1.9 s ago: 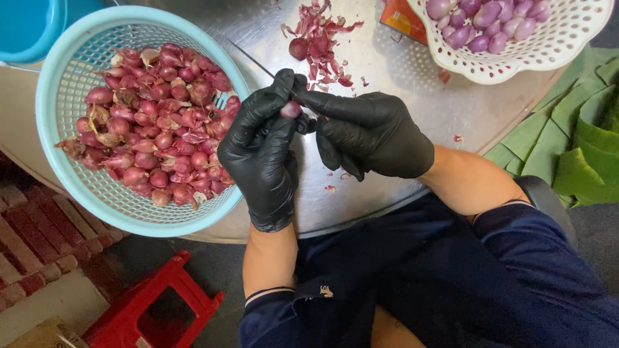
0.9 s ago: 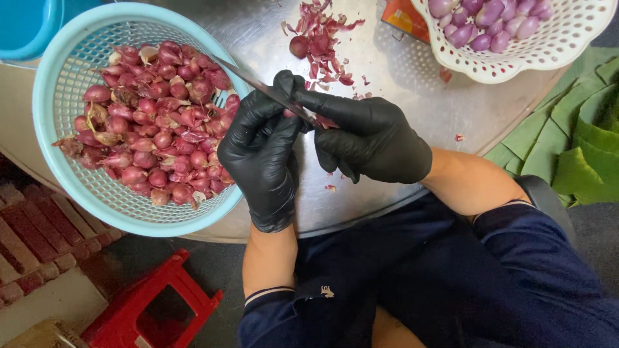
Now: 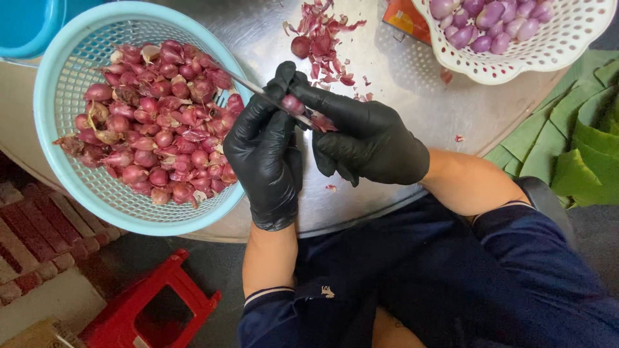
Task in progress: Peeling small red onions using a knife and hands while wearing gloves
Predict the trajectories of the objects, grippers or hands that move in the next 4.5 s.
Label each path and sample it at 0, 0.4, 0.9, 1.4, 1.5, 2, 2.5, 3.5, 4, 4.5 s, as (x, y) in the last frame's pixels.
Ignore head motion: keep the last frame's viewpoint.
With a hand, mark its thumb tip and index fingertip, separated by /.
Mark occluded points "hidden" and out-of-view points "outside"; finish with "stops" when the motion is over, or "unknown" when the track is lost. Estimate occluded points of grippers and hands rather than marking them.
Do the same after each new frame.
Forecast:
kitchen knife: (268, 97) (270, 94) (281, 66) (271, 95) (273, 89) (272, 96) (275, 87) (306, 50) (308, 49) (320, 46)
small purple onion: (292, 104) (298, 105) (290, 104) (297, 104) (301, 105) (297, 103) (291, 105) (287, 103) (281, 99) (275, 99)
left hand: (288, 111)/(280, 85) (298, 109)/(288, 86) (286, 109)/(280, 88) (296, 109)/(290, 89) (302, 112)/(294, 95) (298, 112)/(286, 90) (294, 109)/(283, 95) (289, 105)/(279, 85) (281, 109)/(271, 80) (275, 107)/(267, 77)
right hand: (319, 141)/(297, 89) (316, 138)/(297, 89) (324, 124)/(299, 85) (316, 138)/(299, 89) (317, 136)/(302, 91) (317, 138)/(304, 92) (319, 133)/(294, 98) (334, 102)/(314, 67) (336, 103)/(315, 69) (341, 93)/(318, 66)

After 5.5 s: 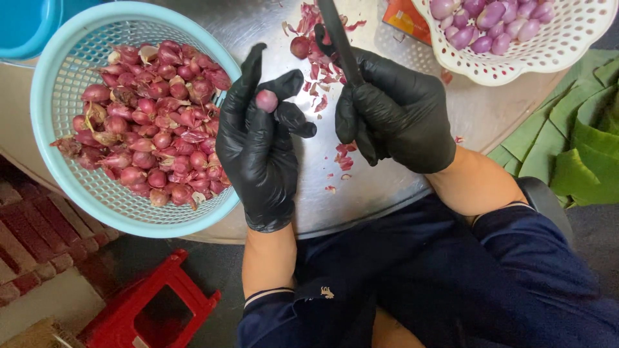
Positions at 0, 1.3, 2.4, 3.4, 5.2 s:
kitchen knife: (339, 41) (279, 70) (339, 42) hidden (444, 42)
small purple onion: (266, 101) (283, 104) (296, 100) hidden hidden
pile of red onion skins: (316, 42) (316, 42) (316, 42) hidden (333, 33)
left hand: (263, 102)/(258, 63) (281, 112)/(273, 82) (294, 103)/(295, 86) (395, 36)/(414, 5) (359, 28)/outside
right hand: (351, 84)/(329, 45) (333, 122)/(305, 88) (356, 93)/(324, 63) (344, 52)/(338, 83) (448, 4)/(431, 49)

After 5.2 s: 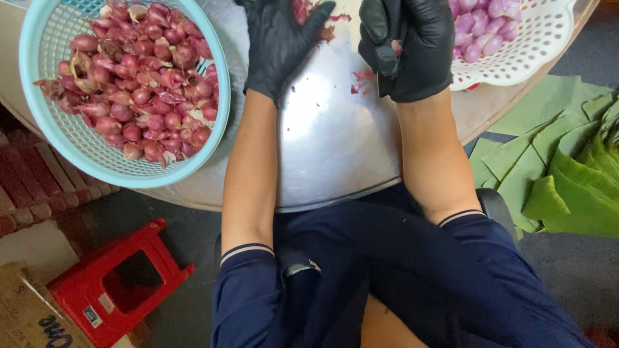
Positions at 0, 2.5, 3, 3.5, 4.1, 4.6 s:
kitchen knife: (395, 34) outside outside outside outside outside
pile of red onion skins: (311, 15) hidden outside hidden hidden hidden
right hand: outside/(385, 39) outside/(404, 16) outside/(410, 3) outside/(404, 8) outside/(390, 20) outside

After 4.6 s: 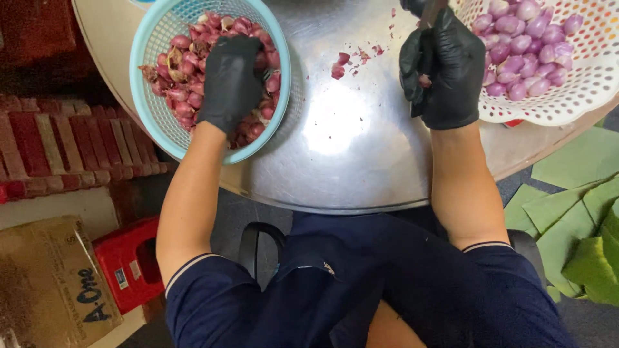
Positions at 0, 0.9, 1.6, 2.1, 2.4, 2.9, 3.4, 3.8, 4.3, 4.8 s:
kitchen knife: (432, 14) (351, 52) (315, 82) (312, 83) (313, 81) (314, 75) (306, 86) (307, 86) (314, 79) (309, 79)
large red onion: hidden (330, 64) (319, 62) (324, 60) (332, 63) (334, 65) (327, 65) (331, 66) (343, 70) (339, 73)
left hand: (253, 70)/(260, 57) (326, 73)/(327, 34) (325, 61)/(308, 32) (330, 58)/(320, 35) (321, 74)/(328, 46) (330, 76)/(330, 49) (319, 66)/(322, 37) (323, 80)/(330, 45) (334, 81)/(340, 52) (332, 84)/(334, 55)
right hand: (449, 10)/(420, 25) (373, 91)/(362, 47) (340, 113)/(344, 68) (335, 111)/(343, 63) (337, 105)/(347, 59) (337, 102)/(349, 58) (336, 112)/(346, 65) (337, 108)/(344, 63) (346, 104)/(356, 59) (341, 107)/(348, 58)

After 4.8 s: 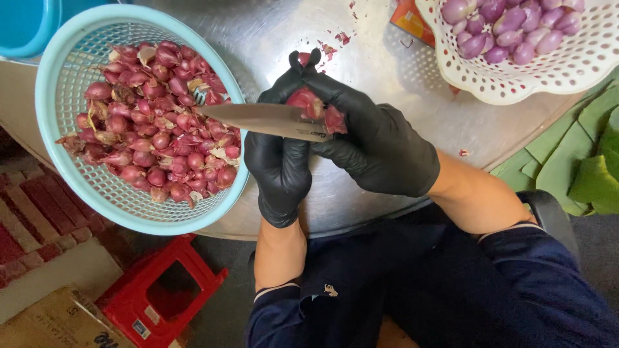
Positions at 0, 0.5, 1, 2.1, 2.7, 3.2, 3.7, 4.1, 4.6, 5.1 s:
kitchen knife: (269, 120) (272, 101) (271, 122) (270, 140) (284, 84) (286, 73) (272, 106) (294, 55) (327, 35) (355, 28)
large red onion: (305, 103) (311, 99) (289, 98) (284, 110) (289, 113) (282, 104) (288, 100) (294, 101) (297, 108) (318, 88)
left hand: (301, 125)/(291, 83) (310, 121)/(293, 70) (280, 130)/(277, 66) (271, 136)/(289, 86) (271, 111)/(298, 79) (264, 115)/(276, 77) (307, 113)/(269, 74) (293, 118)/(270, 68) (287, 118)/(282, 69) (301, 108)/(297, 64)
right hand: (319, 142)/(311, 79) (322, 134)/(319, 78) (318, 149)/(312, 89) (315, 156)/(305, 93) (327, 131)/(313, 89) (326, 119)/(306, 61) (315, 139)/(302, 94) (333, 111)/(317, 69) (347, 89)/(340, 44) (360, 79)/(351, 38)

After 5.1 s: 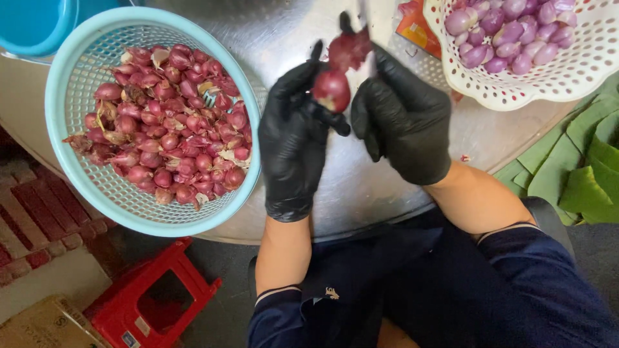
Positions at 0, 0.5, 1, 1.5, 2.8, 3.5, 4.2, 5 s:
kitchen knife: (368, 34) (372, 40) (290, 90) (298, 82) (350, 42) (291, 67) (297, 58) (289, 83)
large red onion: (331, 90) (313, 92) (300, 90) (314, 96) (302, 104) (272, 98) (270, 94) (290, 98)
left hand: (315, 109)/(310, 68) (320, 105)/(310, 63) (300, 106)/(288, 79) (317, 110)/(297, 83) (294, 109)/(294, 77) (262, 113)/(256, 68) (267, 110)/(258, 72) (295, 108)/(272, 76)
right hand: (372, 82)/(363, 44) (377, 85)/(368, 42) (330, 129)/(321, 77) (323, 122)/(325, 95) (365, 75)/(351, 68) (325, 103)/(323, 99) (333, 99)/(329, 30) (331, 126)/(313, 87)

